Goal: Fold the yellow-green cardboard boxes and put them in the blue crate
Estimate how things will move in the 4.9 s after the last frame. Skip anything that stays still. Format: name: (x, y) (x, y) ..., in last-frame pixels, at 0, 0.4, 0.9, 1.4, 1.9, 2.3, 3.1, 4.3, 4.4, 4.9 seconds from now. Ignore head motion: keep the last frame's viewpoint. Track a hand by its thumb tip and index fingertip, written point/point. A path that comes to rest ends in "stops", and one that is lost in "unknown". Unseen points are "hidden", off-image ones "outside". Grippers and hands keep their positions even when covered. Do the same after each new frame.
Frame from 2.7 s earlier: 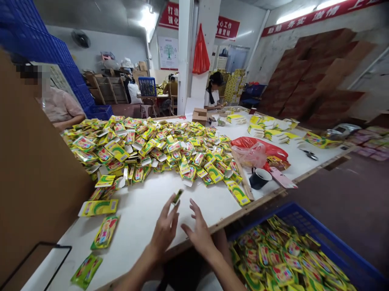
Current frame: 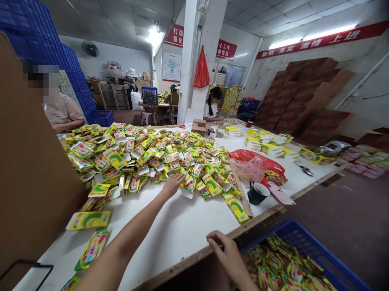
yellow-green cardboard box: (189, 185) (192, 187) (167, 251) (170, 248) (168, 254) (166, 254) hidden hidden hidden hidden
yellow-green cardboard box: hidden hidden hidden hidden hidden hidden (177, 166) (177, 250) stops
left hand: (179, 183)/(187, 178) (185, 187)/(188, 181) (161, 257)/(160, 245) (168, 236)/(171, 229) (166, 235)/(168, 233) (165, 244)/(169, 239) (179, 174)/(177, 167) (174, 235)/(177, 231) (175, 232)/(176, 229) (174, 240)/(175, 231)
right hand: (208, 239)/(206, 243) (195, 240)/(191, 242) (179, 257)/(176, 253) (179, 232)/(175, 230) (171, 231)/(169, 233) (171, 237)/(168, 239) (205, 238)/(205, 241) (178, 231)/(176, 230) (178, 229)/(176, 228) (181, 231)/(179, 234)

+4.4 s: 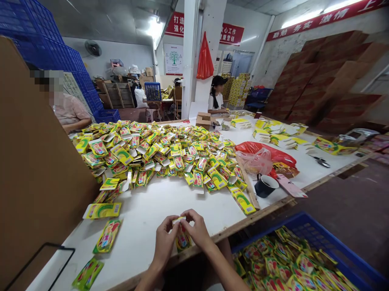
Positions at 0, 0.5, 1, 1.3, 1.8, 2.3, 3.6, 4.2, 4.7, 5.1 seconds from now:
yellow-green cardboard box: (198, 179) (198, 179) (198, 179) (198, 179) (184, 204) (189, 232) (182, 237) hidden hidden hidden
yellow-green cardboard box: hidden hidden hidden hidden hidden hidden (178, 163) (178, 163) (178, 163) (181, 194)
yellow-green cardboard box: hidden hidden hidden hidden hidden hidden (190, 178) (190, 178) (190, 178) (196, 205)
left hand: (180, 221)/(181, 218) (179, 228)/(180, 221) (181, 228)/(183, 227) (182, 229)/(184, 228) (176, 227)/(173, 214) (182, 230)/(182, 220) (177, 223)/(180, 221) (163, 185)/(162, 179) (165, 150)/(161, 142) (163, 176)/(159, 166)
right hand: (183, 219)/(181, 217) (186, 220)/(184, 222) (236, 221)/(234, 222) (198, 190)/(198, 195) (194, 203)/(199, 206) (195, 223)/(194, 220) (181, 219)/(179, 221) (226, 193)/(225, 190) (173, 153)/(178, 146) (177, 179)/(179, 164)

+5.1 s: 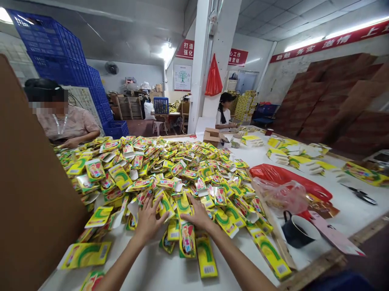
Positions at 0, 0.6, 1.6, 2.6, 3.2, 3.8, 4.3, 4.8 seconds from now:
yellow-green cardboard box: (187, 239) (192, 274) outside outside outside outside hidden hidden
yellow-green cardboard box: (183, 206) (186, 224) (182, 268) (182, 268) (182, 268) (182, 268) (177, 266) outside
yellow-green cardboard box: (206, 257) hidden (209, 272) stops
left hand: (165, 211)/(162, 196) (151, 266)/(147, 246) outside outside outside outside (175, 273)/(177, 262) outside
right hand: (182, 216)/(186, 193) (184, 240)/(192, 230) outside outside outside outside outside outside

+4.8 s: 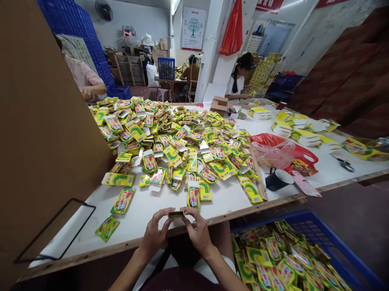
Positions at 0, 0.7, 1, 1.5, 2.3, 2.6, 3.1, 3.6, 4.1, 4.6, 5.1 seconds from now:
yellow-green cardboard box: (193, 196) (193, 196) (193, 196) (193, 196) (197, 201) (185, 213) (188, 212) (188, 214) (194, 212) hidden hidden
yellow-green cardboard box: hidden hidden hidden hidden hidden hidden hidden hidden hidden (166, 178) (179, 218)
left hand: (169, 221)/(168, 212) (177, 204)/(181, 200) (177, 206)/(180, 203) (176, 206)/(178, 204) (191, 204)/(188, 191) (179, 215)/(182, 205) (184, 209)/(187, 203) (185, 205)/(187, 203) (181, 201)/(183, 195) (165, 184)/(159, 175) (171, 223)/(172, 211)
right hand: (186, 219)/(183, 214) (186, 203)/(184, 195) (181, 204)/(178, 202) (181, 202)/(179, 203) (215, 209)/(214, 205) (194, 211)/(192, 205) (192, 205)/(192, 199) (191, 203)/(189, 202) (203, 208)/(199, 207) (226, 217)/(222, 214) (191, 222)/(186, 216)

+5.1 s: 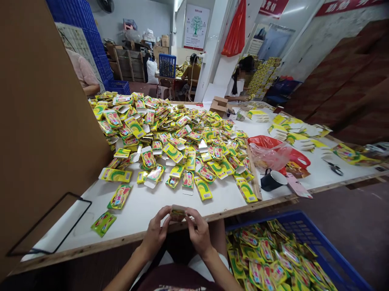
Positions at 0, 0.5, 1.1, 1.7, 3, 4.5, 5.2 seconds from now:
yellow-green cardboard box: (177, 214) (174, 210) (174, 211) (188, 210) hidden hidden hidden
yellow-green cardboard box: (154, 175) (154, 175) (154, 175) (154, 175) (174, 211) (182, 211) hidden
yellow-green cardboard box: (177, 171) (177, 171) (177, 171) (177, 171) (177, 171) (177, 171) (179, 194)
left hand: (169, 219)/(171, 207) (170, 205)/(172, 198) (173, 199)/(175, 197) (165, 194)/(162, 189) (169, 212)/(170, 205) (170, 202)/(171, 195) (166, 191)/(174, 196)
right hand: (189, 218)/(184, 212) (180, 196)/(176, 193) (177, 197)/(175, 196) (195, 200)/(192, 201) (180, 211)/(177, 205) (190, 202)/(187, 203) (190, 200)/(193, 193)

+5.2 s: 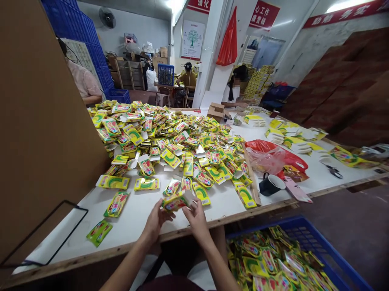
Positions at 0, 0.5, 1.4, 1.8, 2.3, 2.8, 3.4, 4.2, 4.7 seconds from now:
yellow-green cardboard box: (177, 201) (177, 216) (178, 218) (178, 216) hidden hidden hidden hidden hidden
yellow-green cardboard box: (172, 188) (172, 188) (172, 188) (172, 188) (174, 187) (168, 220) (172, 218) stops
left hand: (162, 198)/(171, 204) (169, 222)/(170, 213) (177, 207)/(179, 205) (175, 207)/(178, 206) (175, 192)/(171, 180) (167, 229)/(161, 217) (169, 211)/(173, 207) (168, 203)/(170, 203) (163, 205)/(167, 201)
right hand: (186, 207)/(190, 200) (184, 221)/(187, 213) (181, 206)/(179, 204) (180, 203)/(178, 205) (232, 225)/(232, 229) (178, 225)/(177, 222) (179, 209)/(175, 207) (172, 201)/(171, 203) (179, 208)/(177, 209)

